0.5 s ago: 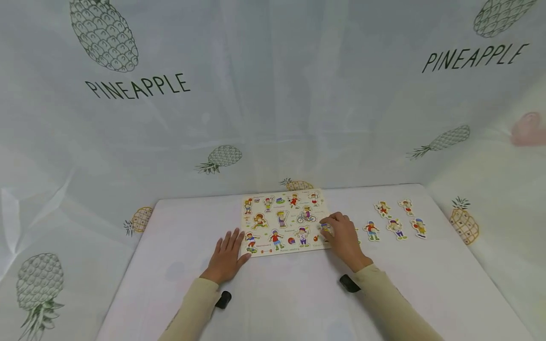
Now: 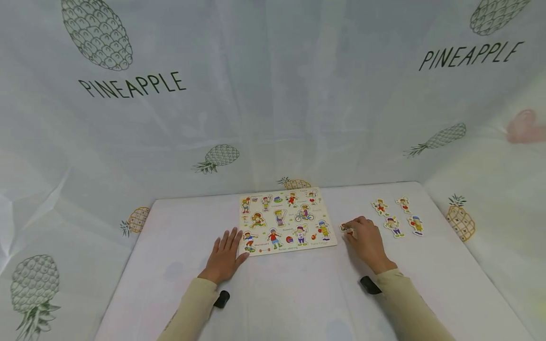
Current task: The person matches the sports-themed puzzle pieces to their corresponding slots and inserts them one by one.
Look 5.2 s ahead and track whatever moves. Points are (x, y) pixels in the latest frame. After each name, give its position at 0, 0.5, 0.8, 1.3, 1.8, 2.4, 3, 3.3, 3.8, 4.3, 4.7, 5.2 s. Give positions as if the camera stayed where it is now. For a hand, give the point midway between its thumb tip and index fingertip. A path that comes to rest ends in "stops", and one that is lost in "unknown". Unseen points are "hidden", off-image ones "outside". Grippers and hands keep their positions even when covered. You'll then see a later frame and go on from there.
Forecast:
skateboarder puzzle piece: (347, 230) (348, 232) (348, 232) (337, 229) (309, 231) (267, 239) (252, 241) stops
right hand: (349, 235) (353, 236) (352, 235) (341, 230) (309, 232) (267, 241) (251, 241) (248, 242) (247, 243) (268, 240) (306, 235) (349, 231)

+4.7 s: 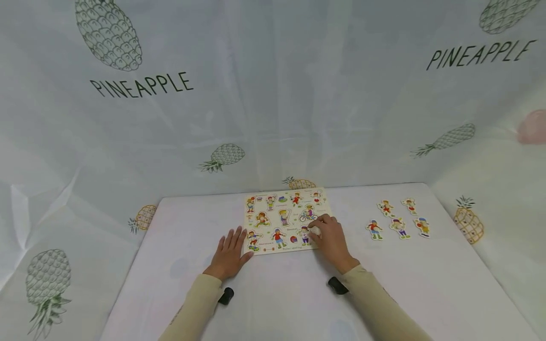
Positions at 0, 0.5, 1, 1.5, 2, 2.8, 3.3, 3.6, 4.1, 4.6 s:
roller skater puzzle piece with red shirt and blue pants: (375, 229) (375, 229) (375, 229) (375, 229) (375, 228) (353, 227) (319, 232) (306, 236) (285, 237) (279, 237)
right hand: (311, 235) (354, 232) (375, 233) (381, 232) (381, 233) (358, 229) (322, 235) (307, 239) (287, 241) (279, 240)

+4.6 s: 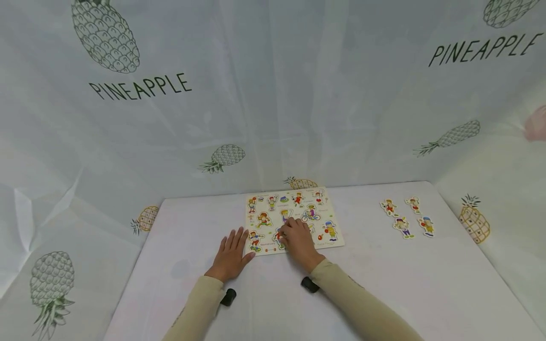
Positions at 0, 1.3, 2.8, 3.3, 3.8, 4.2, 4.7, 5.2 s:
puzzle piece of child in white shirt and purple pants: (403, 226) (403, 226) (402, 226) (395, 227) (361, 229) (331, 231) (310, 234) (307, 235)
right hand: (281, 241) (332, 234) (409, 231) (402, 231) (364, 231) (333, 235) (312, 238) (306, 237)

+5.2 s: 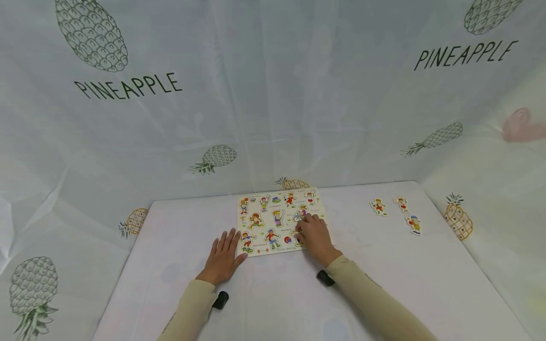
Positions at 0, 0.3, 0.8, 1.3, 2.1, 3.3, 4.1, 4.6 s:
basketball player puzzle piece with yellow shirt: (414, 224) (414, 224) (414, 224) (414, 224) (415, 224) (376, 224) (329, 230) (324, 231)
right hand: (298, 237) (304, 236) (354, 226) (400, 225) (423, 227) (382, 225) (335, 230) (326, 231)

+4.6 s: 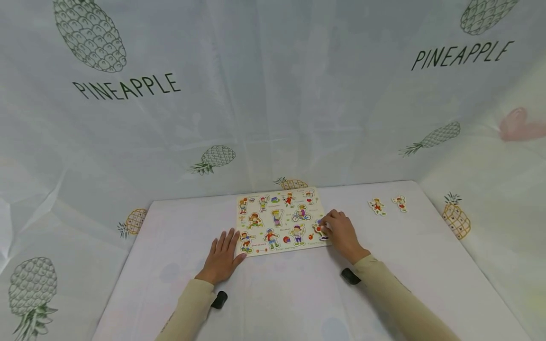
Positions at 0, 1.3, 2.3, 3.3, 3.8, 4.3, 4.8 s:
soccer player puzzle piece with red shirt: (377, 206) (377, 206) (376, 206) (373, 207) (351, 206) (329, 209) (312, 209)
right hand: (324, 230) (340, 220) (384, 208) (380, 207) (357, 206) (333, 210) (315, 212)

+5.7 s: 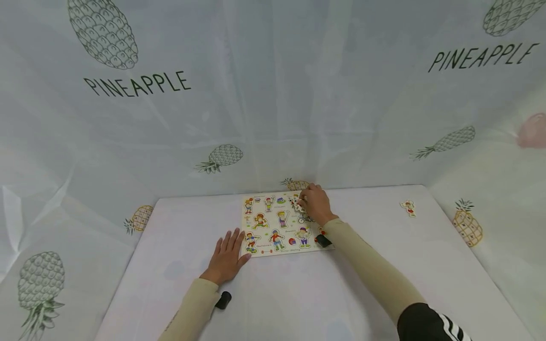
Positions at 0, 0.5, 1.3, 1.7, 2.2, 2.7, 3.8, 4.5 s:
right hand: (301, 203) (298, 201) (296, 201) (295, 201) (321, 199) (375, 202) (416, 207) (419, 209)

